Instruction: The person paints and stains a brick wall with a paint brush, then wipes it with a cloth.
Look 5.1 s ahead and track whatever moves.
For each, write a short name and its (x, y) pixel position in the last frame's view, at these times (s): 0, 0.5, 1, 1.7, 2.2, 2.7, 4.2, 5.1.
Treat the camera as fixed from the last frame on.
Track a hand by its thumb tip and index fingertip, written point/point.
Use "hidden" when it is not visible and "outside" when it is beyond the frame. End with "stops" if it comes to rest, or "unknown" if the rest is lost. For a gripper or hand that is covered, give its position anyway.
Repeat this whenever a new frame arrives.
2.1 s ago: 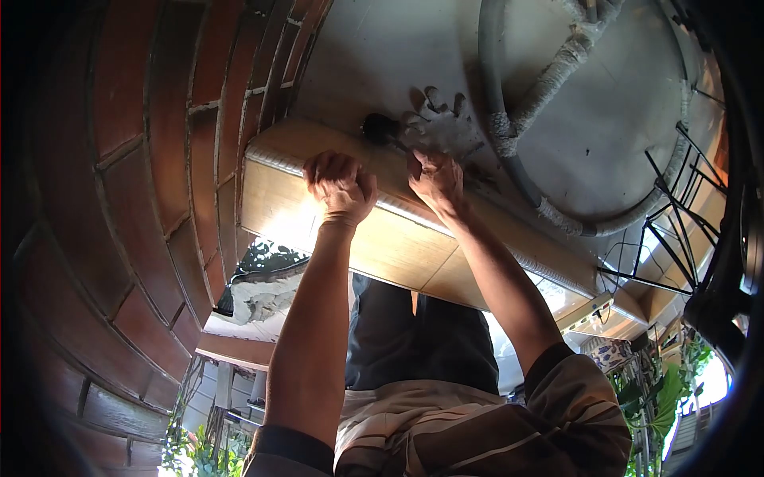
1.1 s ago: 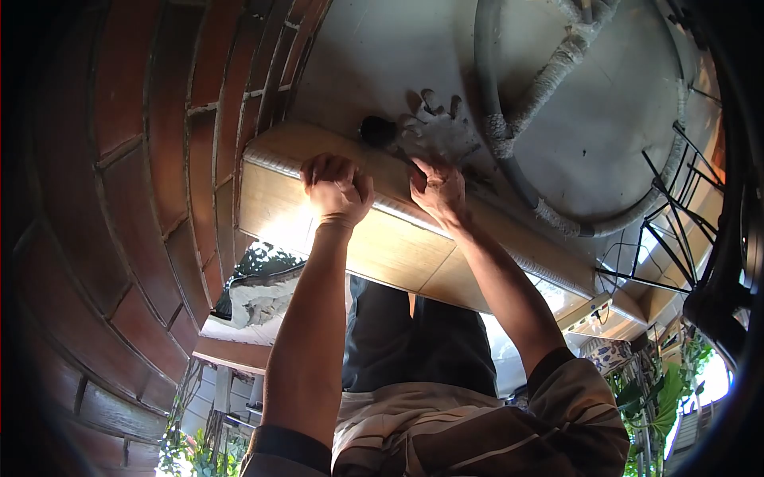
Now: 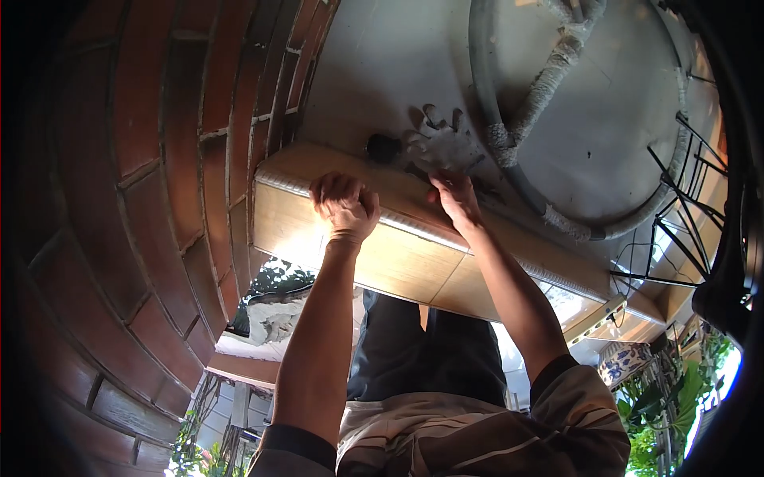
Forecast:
small paint brush with black bristles: (421, 175) (451, 129) outside outside outside outside hidden hidden
left hand: (363, 191)/(364, 191) (374, 140)/(369, 124) (408, 66)/(373, 35) (405, 68)/(371, 39) unknown
right hand: (430, 176)/(428, 181) (481, 147)/(466, 154) outside outside outside outside unknown

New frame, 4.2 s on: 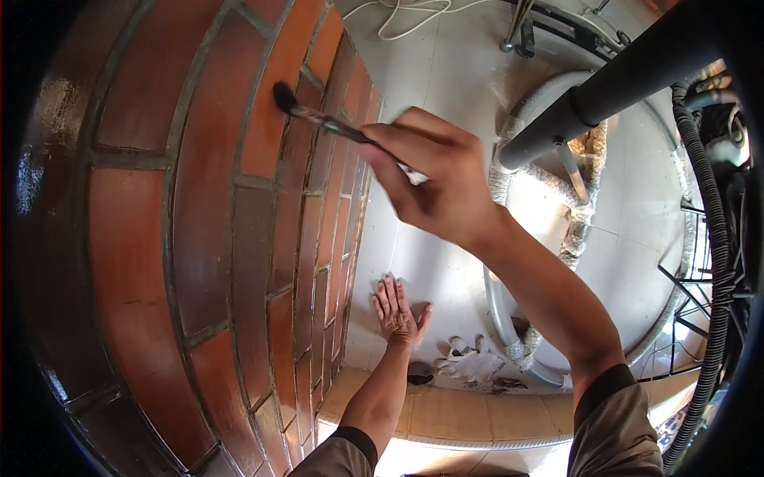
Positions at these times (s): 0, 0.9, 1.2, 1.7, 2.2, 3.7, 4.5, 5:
small paint brush with black bristles: (331, 124) (236, 96) (245, 4) outside hidden (224, 109) outside outside
right hand: (378, 123)/(376, 114) (307, 105)/(298, 86) outside outside unknown

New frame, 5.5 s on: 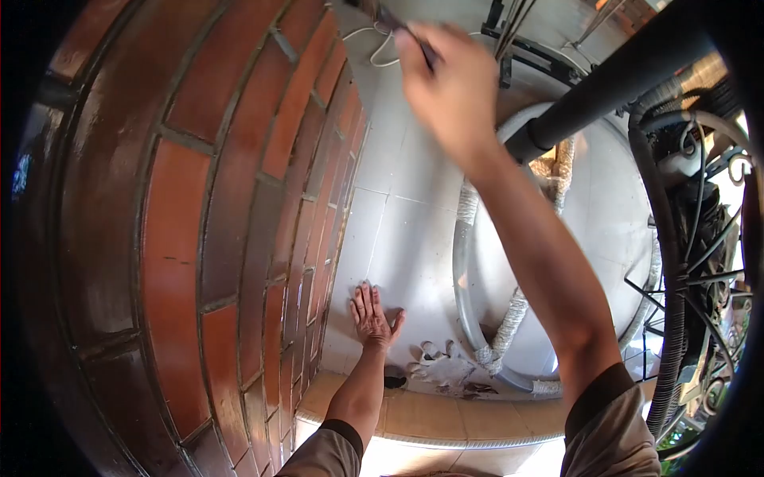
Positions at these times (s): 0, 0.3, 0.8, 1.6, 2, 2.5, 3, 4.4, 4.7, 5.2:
small paint brush with black bristles: (388, 20) (310, 169) (328, 169) (369, 82) (379, 124) (387, 134) (386, 146) (368, 194) (371, 173) (377, 135)
right hand: (394, 43)/(400, 45) (352, 173)/(350, 166) (355, 182)/(358, 182) (379, 100)/(380, 105) (385, 146)/(388, 148) (394, 151)/(397, 156) (394, 165)/(396, 170) (379, 192)/(381, 195) (386, 135)/(387, 140) (382, 143)/(383, 150)

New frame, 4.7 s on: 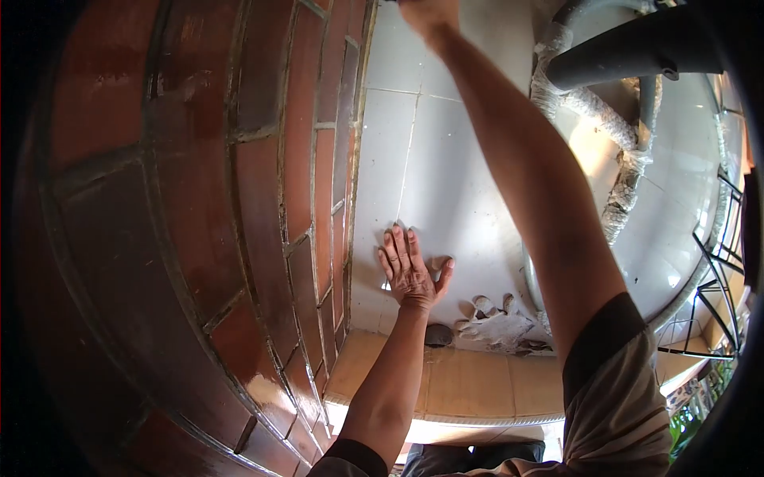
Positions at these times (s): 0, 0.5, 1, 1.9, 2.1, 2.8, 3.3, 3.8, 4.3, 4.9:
small paint brush with black bristles: (386, 64) (387, 8) (386, 22) (372, 216) (387, 79) outside outside outside outside (378, 63)
right hand: (403, 9)/(405, 16) (397, 20)/(401, 30) (398, 35)/(399, 50) (394, 211)/(393, 216) (404, 86)/(406, 92) (410, 11)/(412, 25) outside/(402, 14) (401, 10)/(403, 17) (393, 20)/(398, 25) (386, 83)/(388, 86)

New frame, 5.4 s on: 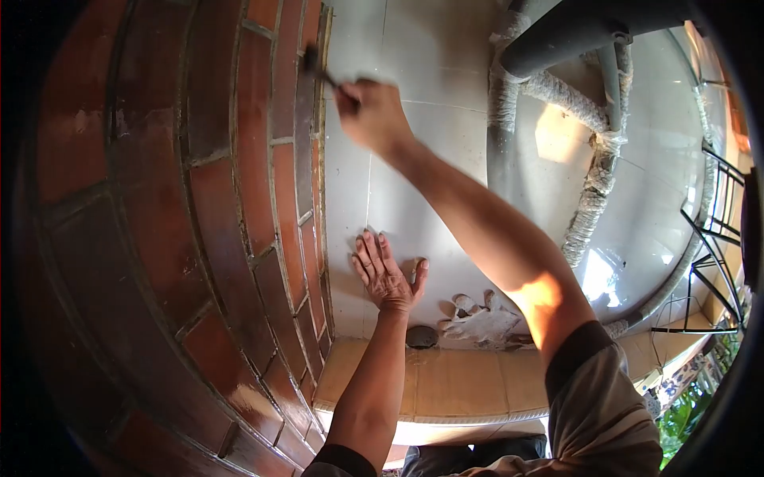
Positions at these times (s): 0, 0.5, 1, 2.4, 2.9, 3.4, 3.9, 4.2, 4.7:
small paint brush with black bristles: (328, 79) (322, 74) (318, 93) (310, 32) (306, 27) (294, 7) outside outside (353, 55)
right hand: (339, 97)/(341, 100) (336, 95)/(342, 98) (341, 110)/(348, 116) (328, 67)/(327, 62) (322, 56)/(325, 56) (312, 43)/(316, 40) (290, 40)/(296, 28) (347, 27)/(344, 17) (374, 86)/(379, 91)

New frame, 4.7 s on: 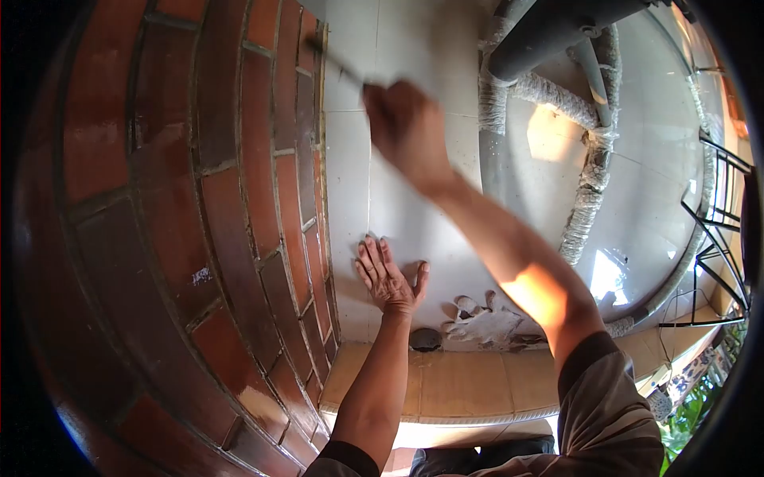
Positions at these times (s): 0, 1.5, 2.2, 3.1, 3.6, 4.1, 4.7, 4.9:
small paint brush with black bristles: (345, 70) (334, 227) (339, 225) (351, 100) (348, 289) (329, 232) (371, 278) (483, 310)
right hand: (365, 98)/(370, 103) (350, 253)/(349, 246) (355, 237)/(357, 241) (372, 119)/(372, 125) (361, 267)/(358, 261) (349, 251)/(341, 233) (395, 291)/(391, 284) (490, 329)/(489, 318)

